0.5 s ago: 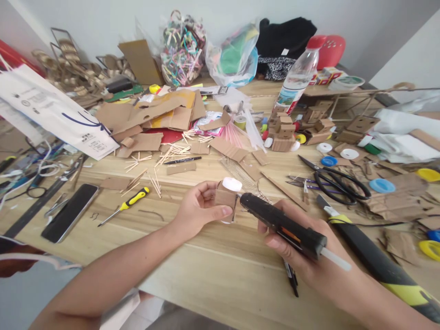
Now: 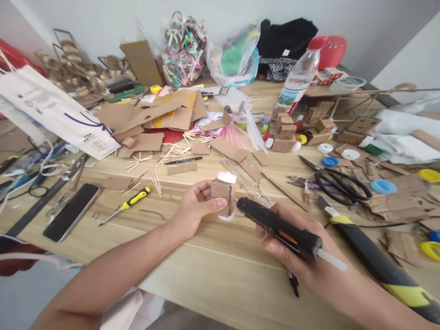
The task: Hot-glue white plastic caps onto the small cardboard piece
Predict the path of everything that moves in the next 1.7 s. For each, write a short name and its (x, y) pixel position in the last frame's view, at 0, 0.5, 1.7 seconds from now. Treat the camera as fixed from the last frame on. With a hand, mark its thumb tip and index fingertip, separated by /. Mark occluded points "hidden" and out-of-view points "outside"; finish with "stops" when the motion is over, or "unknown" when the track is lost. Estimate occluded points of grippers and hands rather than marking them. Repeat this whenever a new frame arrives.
small cardboard body with white cap wheels: (224, 196) (221, 192) (215, 186)
small cardboard cover piece: (220, 196) (215, 192) (206, 185)
black hot glue gun: (281, 229) (269, 236) (293, 221)
left hand: (232, 201)/(223, 190) (229, 194)/(223, 188) (214, 186)/(216, 184)
right hand: (260, 237)/(261, 236) (246, 242)/(262, 249) (268, 225)/(261, 230)

